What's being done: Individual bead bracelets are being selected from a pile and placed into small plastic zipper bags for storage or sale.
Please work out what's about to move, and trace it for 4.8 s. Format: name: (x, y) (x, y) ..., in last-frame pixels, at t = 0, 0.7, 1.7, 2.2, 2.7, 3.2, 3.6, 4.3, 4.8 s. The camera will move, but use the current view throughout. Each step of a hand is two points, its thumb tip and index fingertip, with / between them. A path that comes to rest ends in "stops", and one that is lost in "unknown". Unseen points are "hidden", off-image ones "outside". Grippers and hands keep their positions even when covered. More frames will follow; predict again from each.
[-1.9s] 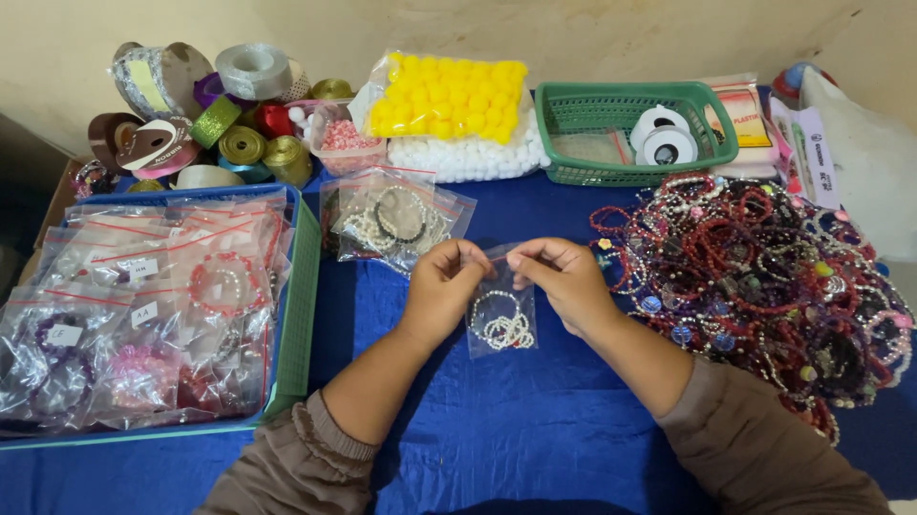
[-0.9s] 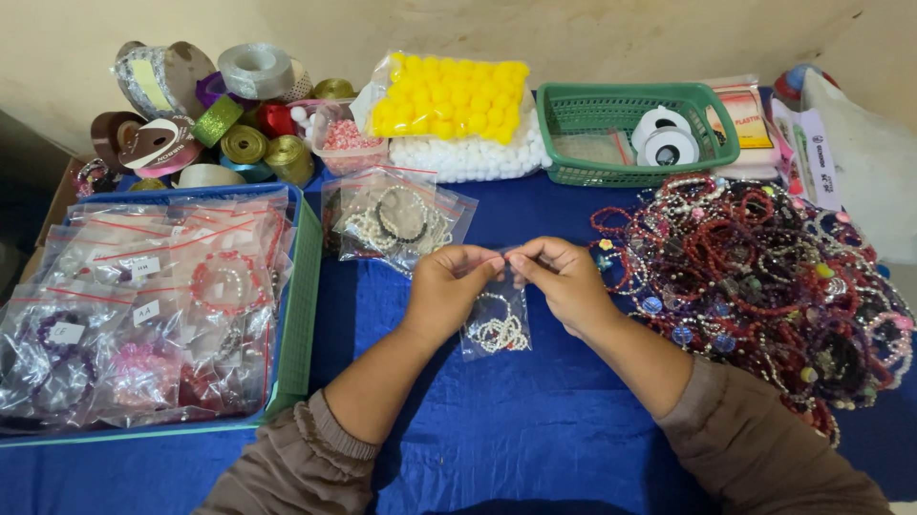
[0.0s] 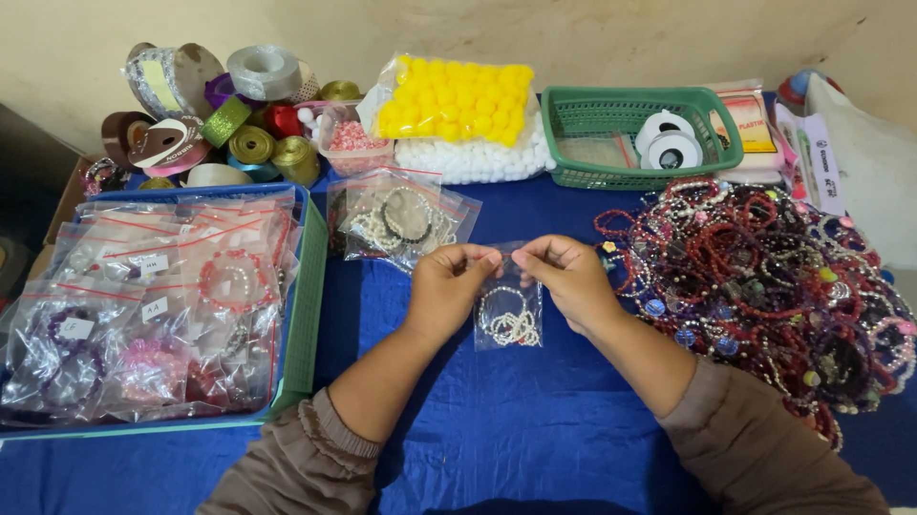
clear zipper bag with white bead bracelets: (507, 299) (510, 283) (423, 218) (377, 200) (370, 196) (382, 208) stops
left hand: (493, 256)/(497, 257) (487, 252)/(496, 244) (406, 234)/(358, 186) (384, 238)/(341, 188) (415, 254)/(402, 194) (550, 205)/(564, 188) (588, 132)/(594, 128) (597, 153)/(596, 136) (601, 125)/(600, 126)
right hand: (521, 257)/(520, 257) (538, 239)/(523, 238) (439, 218)/(432, 199) (397, 210)/(385, 194) (423, 222)/(409, 201) (582, 179)/(586, 171) (638, 147)/(634, 135) (637, 158)/(635, 140) (645, 135)/(637, 142)

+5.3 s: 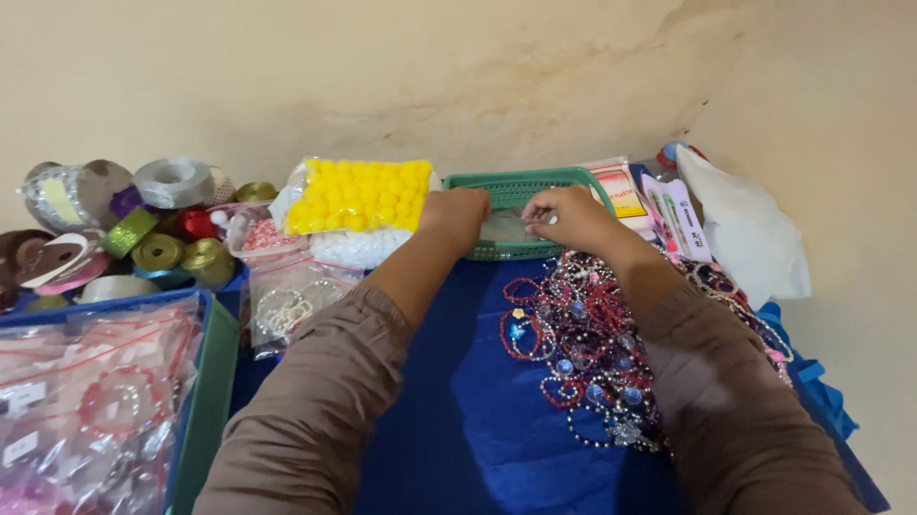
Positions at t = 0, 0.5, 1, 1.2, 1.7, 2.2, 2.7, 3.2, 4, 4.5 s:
small clear zipper bag: (504, 226) (472, 240) (394, 334) (386, 360) (395, 373) (394, 371) (392, 382) (394, 380) (397, 387) (390, 392)
left hand: (475, 219)/(479, 218) (437, 248)/(443, 248) (357, 324)/(360, 312) (348, 353)/(349, 333) (388, 385)/(383, 362) (385, 363)/(378, 356) (385, 357)/(375, 367) (378, 357)/(378, 359) (386, 367)/(379, 364) (382, 368)/(377, 365)
right hand: (530, 229)/(526, 220) (498, 262)/(497, 253) (421, 317)/(425, 308) (413, 336)/(414, 334) (416, 347)/(412, 347) (408, 351)/(407, 331) (401, 367)/(402, 342) (403, 358)/(397, 346) (402, 363)/(395, 353) (398, 367)/(392, 347)

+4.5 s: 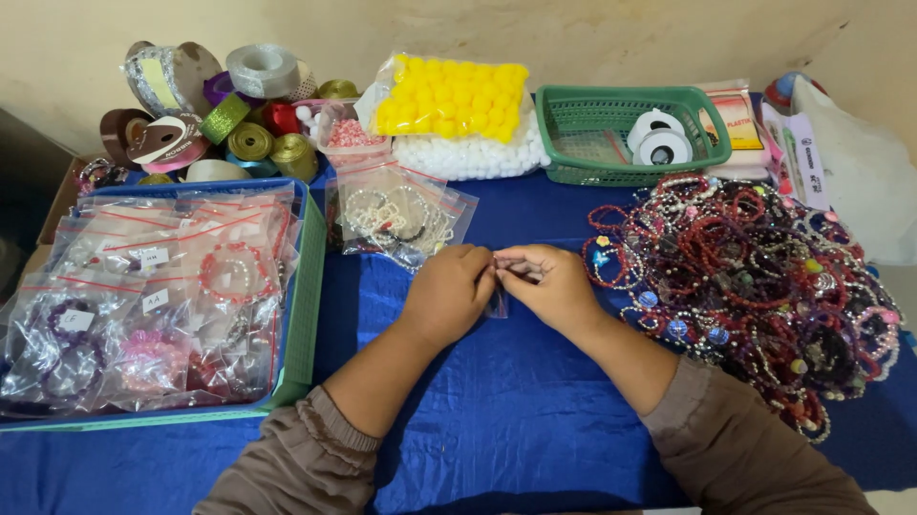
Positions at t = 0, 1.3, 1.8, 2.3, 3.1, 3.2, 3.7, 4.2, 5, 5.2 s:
small clear zipper bag: (496, 296) (503, 300) (494, 298) (483, 289) (485, 270) (485, 259) (494, 272) (499, 269) (505, 262) (506, 260)
left hand: (495, 271)/(488, 269) (495, 280)/(494, 268) (492, 264)/(487, 262) (478, 247)/(470, 250) (480, 259)/(480, 222) (501, 277)/(480, 214) (505, 302)/(496, 220) (506, 301)/(492, 226) (501, 280)/(490, 252) (500, 271)/(487, 248)
right hand: (501, 275)/(496, 256) (505, 267)/(504, 258) (502, 272)/(506, 267) (509, 280)/(491, 277) (503, 281)/(501, 277) (509, 272)/(509, 270) (512, 268)/(517, 246) (524, 246)/(524, 240) (526, 249)/(521, 238) (527, 245)/(544, 238)

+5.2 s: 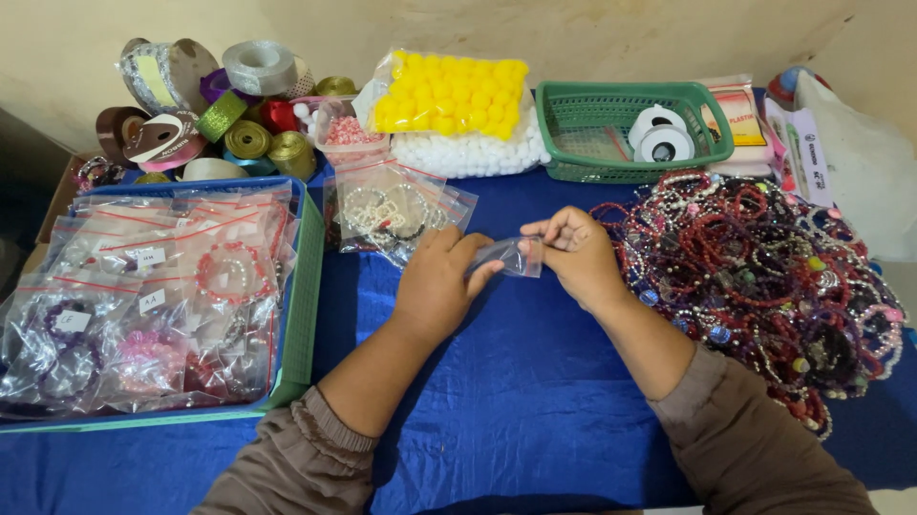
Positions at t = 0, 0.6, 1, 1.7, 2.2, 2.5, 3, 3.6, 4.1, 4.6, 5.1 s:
left hand: (500, 269)/(487, 246) (512, 286)/(494, 238) (504, 281)/(490, 245) (499, 280)/(501, 242) (465, 259)/(493, 234) (464, 269)/(494, 230) (504, 293)/(509, 237) (537, 283)/(545, 247) (672, 258)/(681, 236) (726, 210)/(737, 210) (777, 212)/(791, 192)
right hand: (527, 243)/(545, 235) (518, 265)/(508, 245) (507, 285)/(496, 251) (522, 254)/(517, 245) (527, 253)/(522, 233) (530, 246)/(527, 233) (528, 251)/(540, 246) (565, 245)/(574, 227) (726, 205)/(732, 198) (818, 198)/(819, 189) (792, 233)/(806, 212)

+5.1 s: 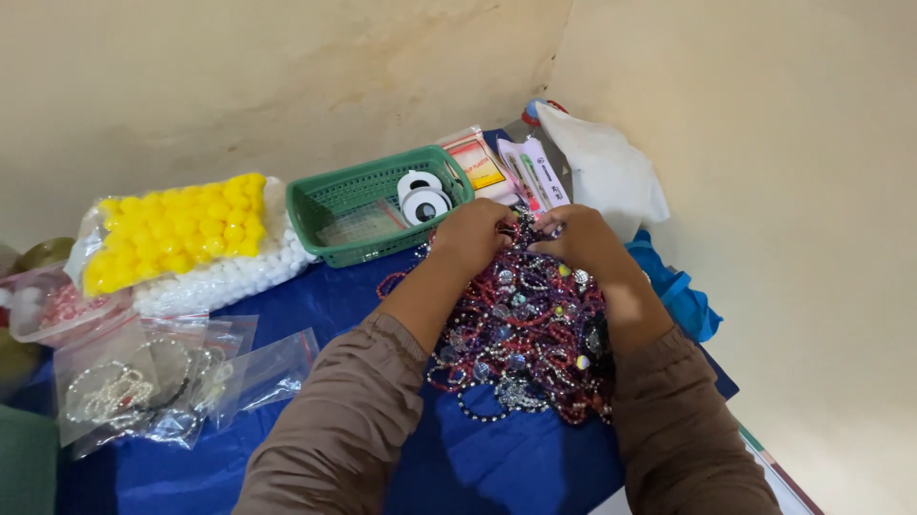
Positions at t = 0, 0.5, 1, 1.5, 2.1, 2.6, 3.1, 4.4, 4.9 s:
purple bead bracelet with silver bar: hidden hidden (531, 221) (526, 213) (500, 214) (440, 246) (360, 309) (256, 440) (252, 446)
left hand: (505, 244)/(509, 224) (519, 246)/(533, 233) (517, 240)/(516, 232) (518, 214)/(506, 214) (496, 214)/(491, 213) (432, 248)/(430, 252) (350, 319)/(359, 320) (244, 453)/(236, 439) (244, 445)/(242, 432)
right hand: (533, 253)/(537, 231) (540, 255)/(537, 243) (541, 231)/(537, 220) (545, 220)/(538, 207) (505, 231)/(500, 222) (461, 272)/(451, 257) (366, 330)/(365, 327) (260, 437)/(273, 417) (260, 428)/(257, 419)

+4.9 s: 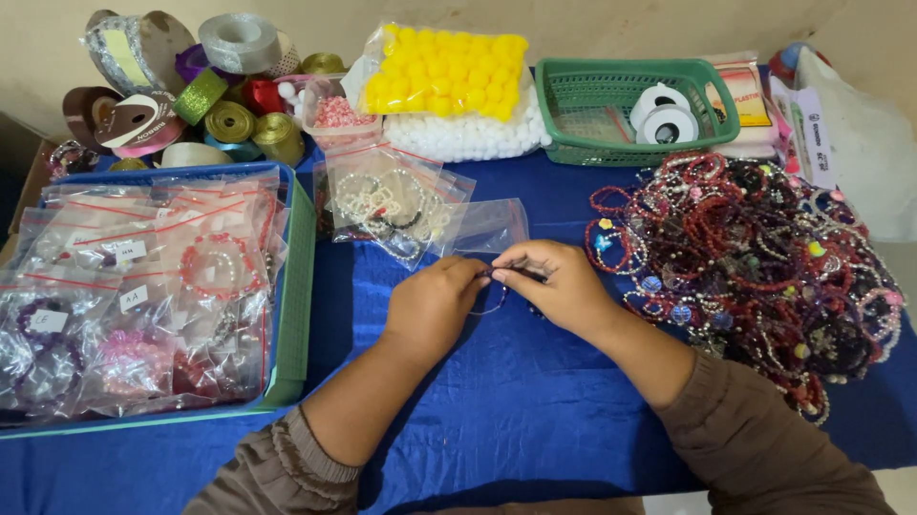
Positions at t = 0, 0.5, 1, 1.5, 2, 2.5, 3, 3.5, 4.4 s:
small clear zipper bag: (481, 227) (481, 227) (481, 227) (481, 227) (481, 227) (481, 227) (481, 227) (505, 225) (524, 234)
purple bead bracelet with silver bar: (489, 288) (494, 275) (494, 284) (491, 280) (494, 269) (497, 268) (501, 249) (538, 209) (535, 225)
left hand: (486, 283)/(482, 273) (481, 271)/(474, 263) (489, 278)/(481, 269) (488, 280)/(481, 270) (477, 274)/(473, 266) (481, 266)/(483, 258) (488, 262)/(478, 235) (527, 277)/(505, 181) (558, 267)/(534, 201)
right hand: (499, 275)/(496, 267) (516, 263)/(510, 250) (502, 273)/(501, 260) (500, 279)/(499, 264) (518, 261)/(518, 254) (515, 250)/(510, 251) (522, 252)/(506, 238) (563, 213)/(546, 201) (557, 230)/(535, 217)

